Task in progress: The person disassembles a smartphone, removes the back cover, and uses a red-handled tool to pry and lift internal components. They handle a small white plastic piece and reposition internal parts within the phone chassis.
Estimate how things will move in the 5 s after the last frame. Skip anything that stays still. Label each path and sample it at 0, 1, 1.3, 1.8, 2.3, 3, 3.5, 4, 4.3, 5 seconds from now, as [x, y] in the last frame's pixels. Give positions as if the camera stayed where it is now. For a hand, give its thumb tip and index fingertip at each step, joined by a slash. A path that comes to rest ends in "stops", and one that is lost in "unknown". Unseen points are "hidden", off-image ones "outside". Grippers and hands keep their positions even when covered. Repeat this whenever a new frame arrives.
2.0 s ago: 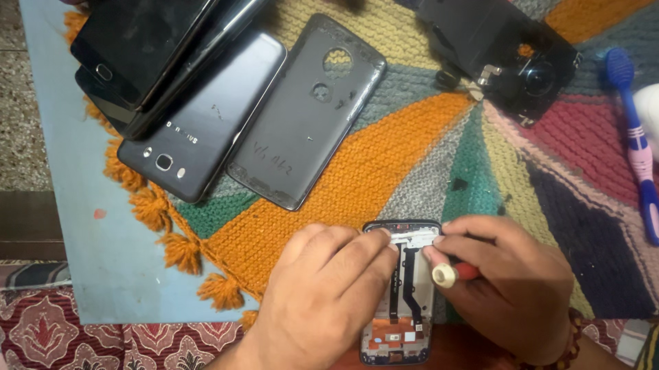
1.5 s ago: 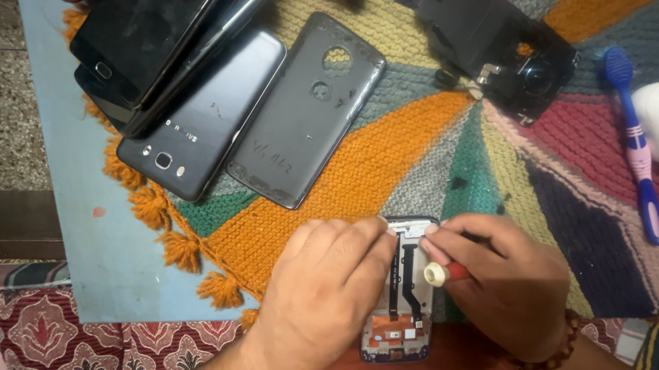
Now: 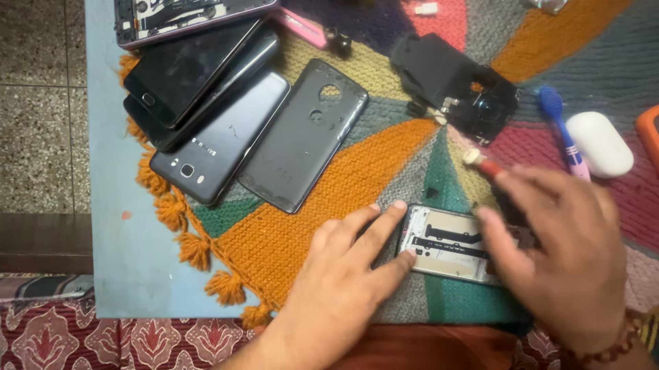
opened smartphone chassis: [468, 247] [460, 250] [459, 253] [486, 258] [486, 258] [471, 251] [452, 246] [455, 243] [454, 245] [463, 246]
red-handled screwdriver: [492, 171] [509, 170] stops
left hand: [390, 278]/[409, 250] [385, 282]/[405, 255] [458, 358]/[484, 333] outside/[565, 369] outside/[564, 368] [414, 302]/[413, 273] [401, 269]/[403, 235] [404, 266]/[405, 231] [400, 264]/[408, 234] [421, 265]/[397, 217]
right hand: [481, 222]/[505, 178] [416, 275]/[419, 224] [433, 274]/[429, 221] outside outside [449, 278]/[459, 234] [415, 270]/[424, 208] [416, 261]/[422, 202] [424, 243]/[430, 207] [433, 247]/[449, 219]

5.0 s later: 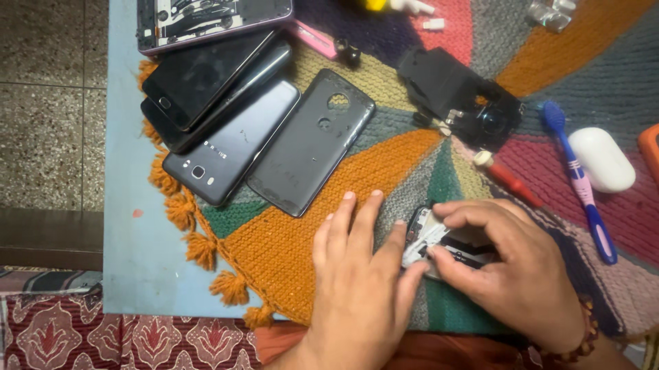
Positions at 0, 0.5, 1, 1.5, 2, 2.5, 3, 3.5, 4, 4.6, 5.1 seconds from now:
opened smartphone chassis: [463, 254] [457, 265] [448, 281] [456, 276] [452, 270] [450, 269] [452, 273] [450, 274] [447, 273] [442, 272] [442, 271]
small white plastic piece: [424, 241] [424, 236] [426, 237] [430, 233] [423, 231] [423, 235] [431, 236] [427, 231] [427, 229] [423, 228] [422, 227]
left hand: [422, 271]/[400, 223] [412, 256]/[405, 236] [417, 258]/[406, 249] [428, 259]/[421, 234] [407, 257]/[407, 233] [400, 265]/[416, 238] [410, 264]/[427, 242] [420, 262]/[418, 238] [417, 257]/[420, 232] [405, 257]/[415, 229] [414, 253]/[415, 233]
right hand: [434, 253]/[450, 227] [444, 247]/[446, 221] [439, 255]/[450, 227] [445, 244]/[448, 224] [457, 244]/[461, 213] [472, 229]/[474, 208] [448, 250]/[449, 222] [443, 240]/[443, 227] [439, 241]/[446, 223] [437, 236]/[440, 217] [430, 236]/[437, 221]

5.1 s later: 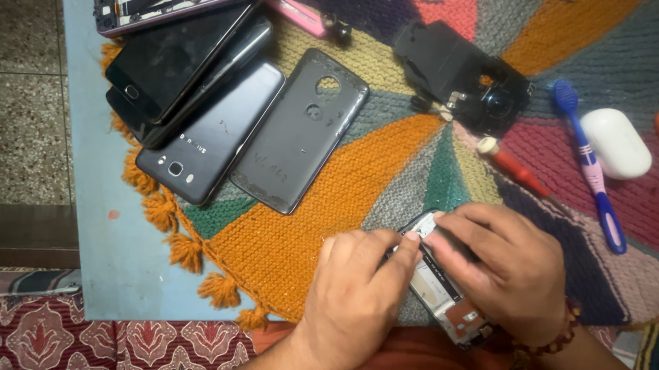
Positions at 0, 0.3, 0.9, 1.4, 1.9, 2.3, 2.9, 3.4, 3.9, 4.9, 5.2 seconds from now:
opened smartphone chassis: [446, 281] [442, 279] [440, 277] [442, 279] [453, 278] [456, 296] [439, 302] [449, 320] [452, 327] [462, 344] [461, 344]
small white plastic piece: [422, 227] [418, 223] [414, 222] [416, 221] [425, 220] [430, 232] [447, 269] [456, 306] [459, 314] [470, 312] [471, 313]
left hand: [414, 261]/[415, 239] [412, 251]/[409, 232] [405, 249]/[405, 222] [403, 256]/[406, 220] [409, 254]/[402, 232] [421, 264]/[410, 236] [435, 286]/[437, 255] [444, 324]/[445, 302] [447, 336]/[447, 303] [443, 343]/[452, 291] [437, 337]/[457, 296]
right hand: [431, 238]/[439, 222] [431, 233]/[438, 213] [430, 231]/[437, 212] [433, 230]/[434, 213] [435, 229]/[440, 212] [439, 244]/[447, 225] [480, 280]/[480, 250] [492, 313]/[490, 287] [494, 314]/[486, 288] [506, 314]/[495, 289] [514, 317]/[502, 292]

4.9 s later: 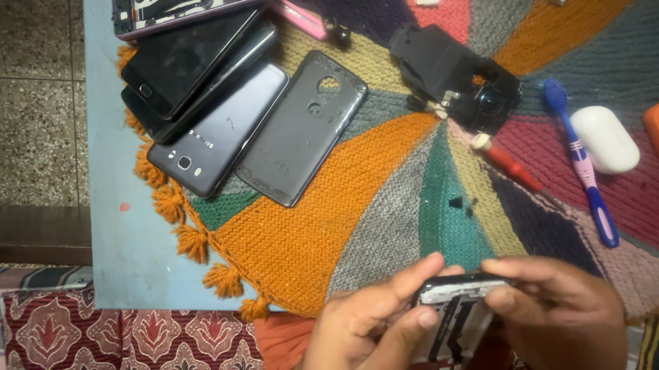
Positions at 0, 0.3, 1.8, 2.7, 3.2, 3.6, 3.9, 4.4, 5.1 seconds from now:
opened smartphone chassis: [453, 322] [452, 321] [392, 289] [388, 279] [376, 267] [376, 264] [375, 263] [371, 263] [375, 266]
small white plastic piece: [460, 292] [461, 292] [419, 257] [409, 230] [400, 221] [400, 218] [399, 216] [394, 212] [407, 220]
left hand: [432, 315]/[442, 268] [427, 309]/[446, 273] [403, 245]/[409, 235] [382, 238]/[399, 209] [375, 237]/[384, 199] [378, 238]/[387, 197] [375, 237]/[384, 196] [373, 229]/[375, 195] [377, 240]/[389, 198]
right hand: [496, 296]/[486, 274] [503, 298]/[492, 275] [436, 273]/[434, 253] [415, 249]/[419, 234] [407, 243]/[413, 231] [407, 236]/[414, 226] [405, 235]/[412, 227] [406, 234]/[418, 224] [411, 242]/[420, 230]

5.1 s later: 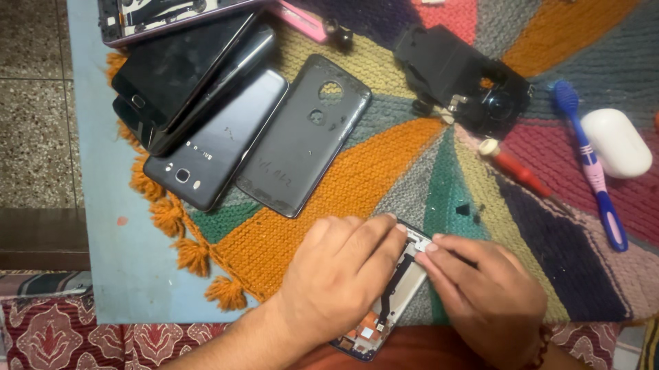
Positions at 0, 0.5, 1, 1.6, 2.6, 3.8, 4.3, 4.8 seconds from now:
opened smartphone chassis: [385, 290] [386, 291] [388, 291] [390, 285] [404, 306] [400, 311] stops
small white plastic piece: [417, 241] [417, 242] [415, 238] [419, 234] [425, 247] [427, 251] stops
left hand: [387, 266]/[400, 221] [391, 273]/[403, 232] [388, 268]/[394, 228] [389, 261]/[399, 226] [418, 254]/[412, 225] [418, 259]/[419, 231] [418, 261]/[419, 230] [423, 263]/[422, 232]
right hand: [420, 260]/[430, 249] [430, 261]/[435, 251] [429, 257]/[435, 249] [433, 252]/[448, 249] [440, 262]/[447, 247] [430, 265]/[442, 245] [431, 259]/[436, 242] [425, 265]/[434, 242]

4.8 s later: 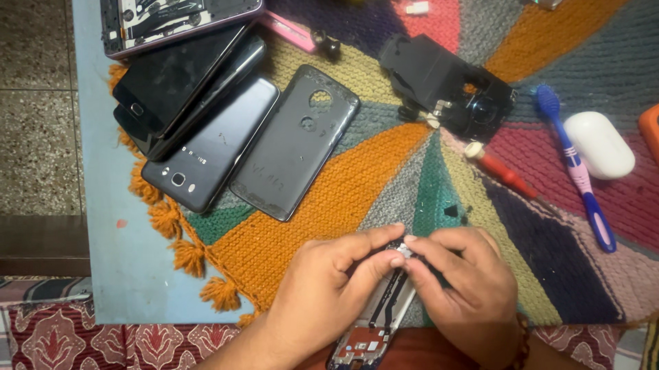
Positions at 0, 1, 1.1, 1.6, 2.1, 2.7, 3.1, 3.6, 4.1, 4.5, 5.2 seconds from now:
opened smartphone chassis: [379, 307] [381, 308] [381, 308] [378, 322] [382, 340] [385, 337] [378, 311] [374, 305] stops
small white plastic piece: [404, 250] [404, 251] [402, 250] [398, 270] [399, 289] [403, 293] [394, 263] [393, 247] stops
left hand: [398, 259]/[400, 230] [396, 260]/[400, 236] [394, 260]/[399, 237] [385, 281]/[396, 255] [386, 299]/[397, 271] [386, 303]/[402, 267] [366, 274]/[373, 239] [365, 265]/[374, 231] [358, 267]/[373, 234] [362, 267]/[377, 232] [364, 271]/[375, 243]
right hand: [405, 262]/[413, 240] [408, 265]/[416, 245] [408, 265]/[414, 246] [401, 283]/[411, 263] [398, 299]/[412, 282] [401, 295]/[417, 283] [405, 288]/[425, 260] [410, 263]/[410, 244] [403, 260]/[407, 239] [406, 258]/[410, 240] [403, 262]/[410, 245]

